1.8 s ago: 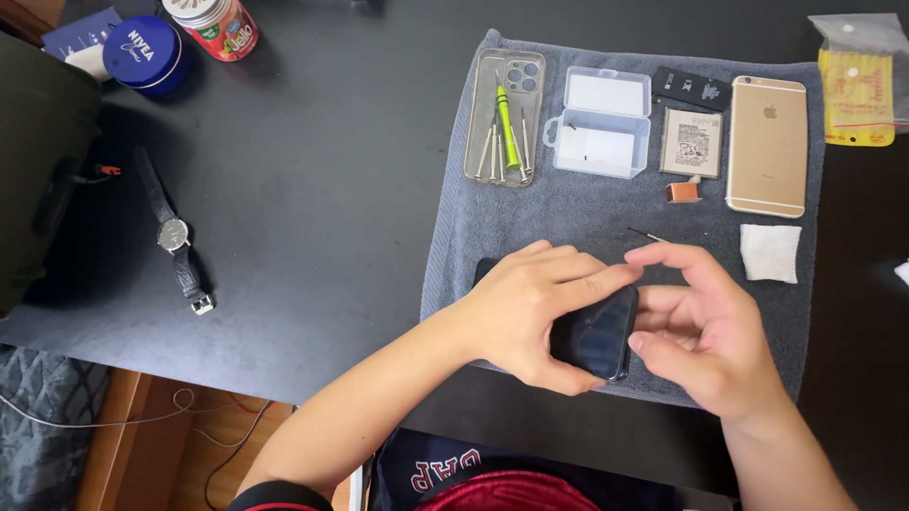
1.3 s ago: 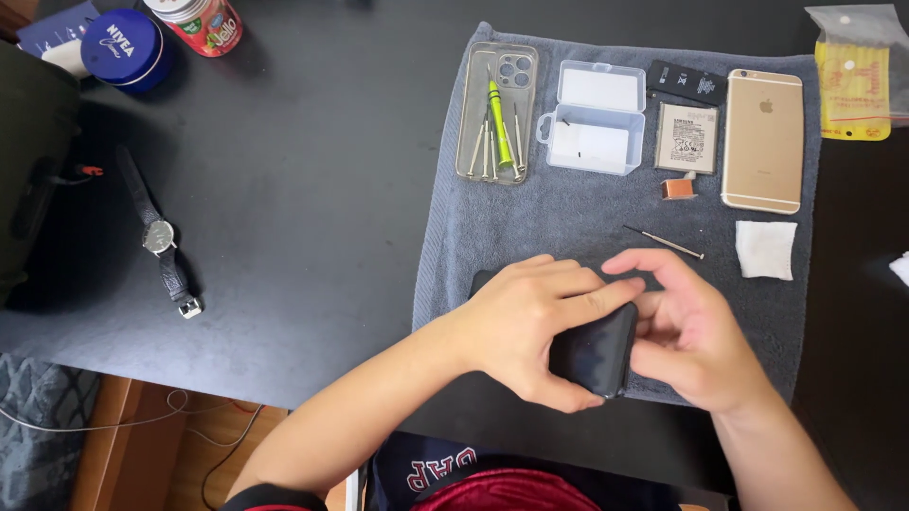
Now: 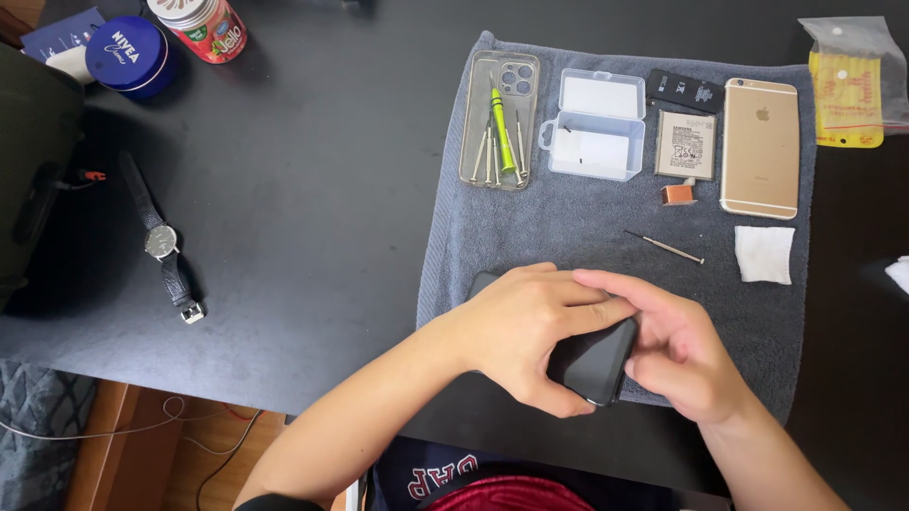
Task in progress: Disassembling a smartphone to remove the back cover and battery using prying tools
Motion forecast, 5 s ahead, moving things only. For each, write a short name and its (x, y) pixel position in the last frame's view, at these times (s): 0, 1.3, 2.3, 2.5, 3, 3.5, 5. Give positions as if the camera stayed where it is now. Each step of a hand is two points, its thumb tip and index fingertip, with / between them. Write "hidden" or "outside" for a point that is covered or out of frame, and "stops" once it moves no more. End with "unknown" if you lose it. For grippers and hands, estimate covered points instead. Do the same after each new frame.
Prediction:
black smartphone body: (568, 342) (547, 314) (553, 273) (556, 278) (557, 306) (562, 293) (575, 251)
left hand: (585, 405)/(636, 311) (566, 380)/(635, 309) (583, 265)/(540, 188) (583, 272)/(552, 196) (585, 325)/(589, 240) (569, 384)/(608, 259) (567, 348)/(602, 236)
right hand: (625, 365)/(579, 278) (628, 324)/(590, 272) (614, 333)/(586, 272) (614, 334)/(582, 260) (606, 320)/(582, 235) (604, 321)/(595, 231) (595, 338)/(610, 226)

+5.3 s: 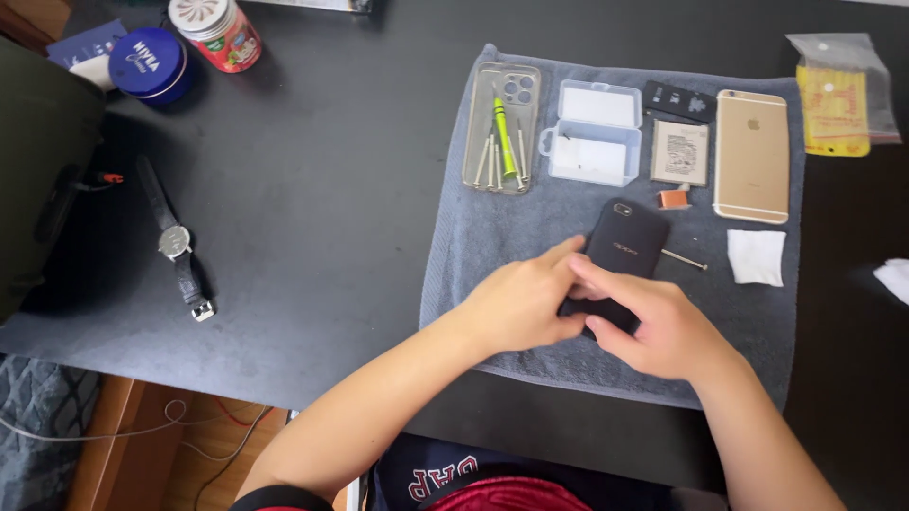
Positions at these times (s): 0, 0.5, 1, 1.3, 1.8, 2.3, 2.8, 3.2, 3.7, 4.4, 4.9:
black smartphone body: (614, 267) (616, 277) (585, 283) (584, 282) (585, 280) (581, 284) (577, 279) (574, 275) (567, 270) (565, 281) (566, 281)
black phone back cover: (614, 267) (616, 277) (585, 283) (584, 282) (585, 280) (581, 282) (575, 277) (574, 271) (594, 264) (570, 223) (664, 239)
small silver screwdriver: (675, 257) (667, 263) (661, 268) (697, 248) (702, 253) stops
left hand: (581, 328)/(585, 269) (578, 346)/(597, 289) (578, 366)/(621, 315) (602, 367)/(633, 317) (603, 349)/(614, 310) (591, 359)/(597, 325) (609, 340)/(595, 347) (595, 333)/(591, 339) (616, 310)/(601, 314) (542, 225)/(562, 218) (576, 258)/(590, 222)
right hand: (597, 315)/(583, 262) (659, 252)/(654, 215) (655, 270)/(648, 238) (691, 257)/(685, 241) (632, 298)/(620, 278) (626, 326)/(642, 314) (604, 326)/(626, 319) (599, 327)/(630, 319) (604, 324)/(629, 319) (597, 331)/(623, 318) (684, 263)/(678, 244)

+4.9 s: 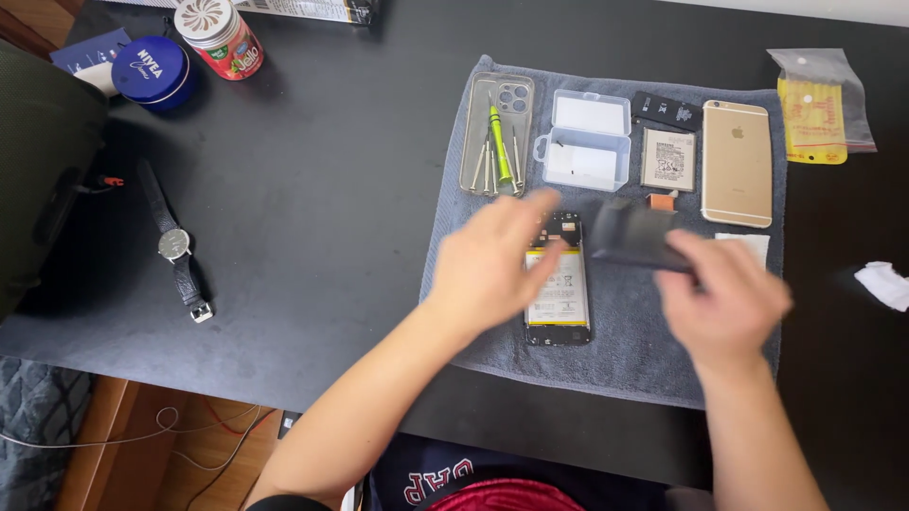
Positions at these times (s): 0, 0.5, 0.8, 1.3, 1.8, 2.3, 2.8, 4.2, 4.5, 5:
black smartphone body: (557, 278) (576, 272) (600, 281) (597, 278) (588, 272) (587, 270) (588, 281) (578, 283) stops
black phone back cover: (650, 238) (790, 185) (714, 200) (469, 238) (504, 279) (507, 275) (509, 268) (491, 266) stops
white battery with yellow edges: (557, 287) (577, 280) (597, 288) (594, 286) (587, 279) (587, 277) (588, 290) (576, 291) stops
left hand: (565, 256)/(579, 220) (579, 319)/(563, 235) (594, 327)/(577, 233) (458, 166)/(449, 136) (508, 219)/(505, 205) (545, 302)/(542, 235) (549, 315)/(540, 229) (747, 470)/(616, 448) (892, 475)/(734, 450) (550, 240)/(559, 221)
right hand: (670, 261)/(663, 243) (820, 210)/(819, 195) (750, 220)/(745, 208) (665, 243)/(682, 215) (589, 275)/(623, 228) (570, 315)/(590, 220) (571, 322)/(593, 226) (562, 317)/(590, 221) (565, 318)/(586, 221) (593, 273)/(611, 205)

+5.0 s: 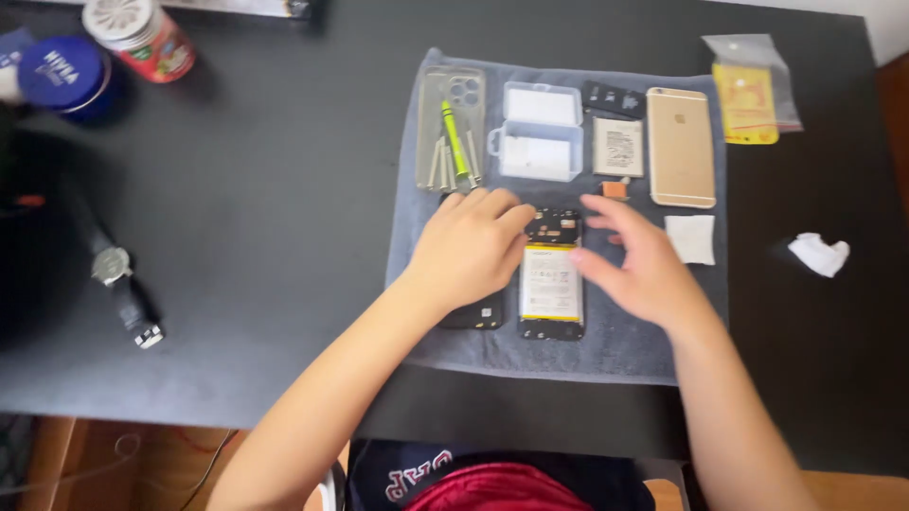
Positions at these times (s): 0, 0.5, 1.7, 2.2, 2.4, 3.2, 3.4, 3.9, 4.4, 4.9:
small black SIM tray: hidden hidden hidden hidden hidden hidden hidden (598, 235) (645, 217) (545, 146)
left hand: (525, 241)/(532, 222) (500, 265)/(510, 239) (507, 300)/(548, 224) (512, 309)/(541, 221) (515, 297)/(539, 233) (526, 287)/(552, 241) (529, 288)/(554, 241) (548, 297)/(545, 243) (549, 300)/(549, 238) (541, 293)/(546, 240)
right hand: (568, 270)/(583, 202) (609, 255)/(605, 230) (660, 240)/(667, 227) (642, 246)/(641, 238) (619, 251)/(623, 227) (602, 254)/(597, 224) (594, 247)/(589, 226) (593, 246)/(603, 235) (658, 228)/(675, 219) (554, 156)/(578, 143)

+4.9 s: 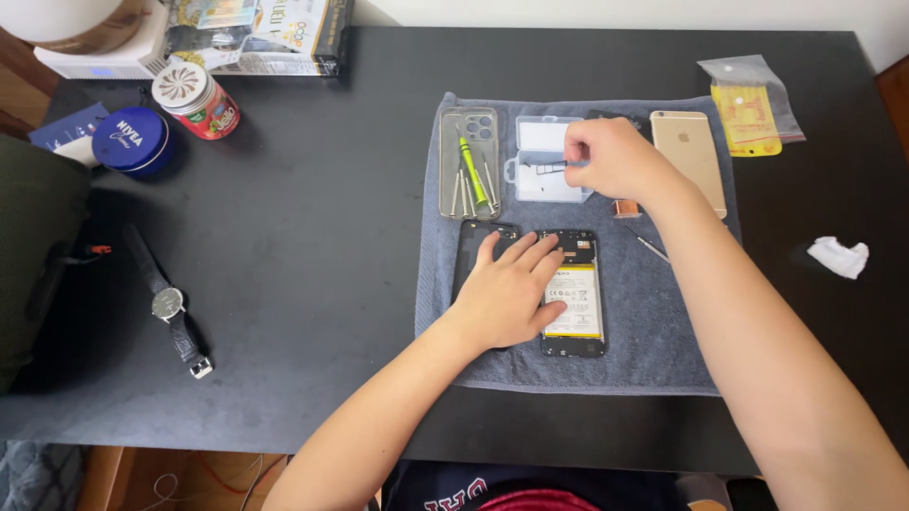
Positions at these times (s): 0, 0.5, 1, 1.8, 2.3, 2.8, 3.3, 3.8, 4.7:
left hand: (559, 304)/(559, 254) (558, 305)/(560, 258) (545, 280)/(549, 255) (542, 284)/(560, 254) (555, 287)/(564, 253) (557, 332)/(569, 272) (563, 332)/(569, 284) (562, 327)/(565, 302) (566, 327)/(580, 276)
right hand: (560, 176)/(581, 163) (590, 167)/(596, 164) (606, 274)/(607, 262) (605, 289)/(602, 267) (582, 354)/(575, 248) (585, 336)/(571, 287) (582, 331)/(580, 305) (580, 320)/(588, 313) (585, 319)/(603, 311)

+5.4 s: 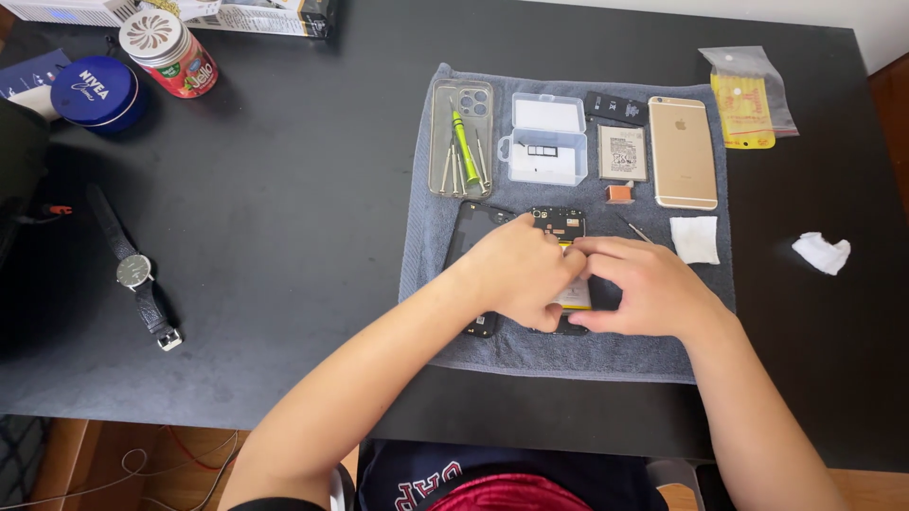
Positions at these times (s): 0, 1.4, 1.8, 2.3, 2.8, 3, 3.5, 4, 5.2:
black smartphone body: (560, 270) (560, 270) (560, 270) (560, 270) (560, 270) (558, 271) (556, 273) (556, 277) (559, 289)
white battery with yellow edges: (564, 277) (656, 319) stops
small silver screwdriver: (641, 234) (641, 234) (641, 234) (640, 237) (644, 235) (644, 235) (643, 236) (653, 234) (610, 211)
left hand: (553, 310)/(564, 264) (496, 297)/(501, 244) (504, 306)/(511, 247) (510, 306)/(522, 226) (545, 251)/(541, 219) (539, 249)/(550, 213) (527, 248)/(530, 209) (537, 245)/(551, 213) (532, 256)/(543, 218)
right hand: (576, 317)/(595, 288) (673, 354)/(664, 329) (677, 297)/(672, 280) (649, 244)/(652, 249) (650, 243)/(654, 248) (641, 244)/(649, 239) (641, 246)/(649, 241) (655, 240)/(658, 246) (618, 207)/(605, 212)

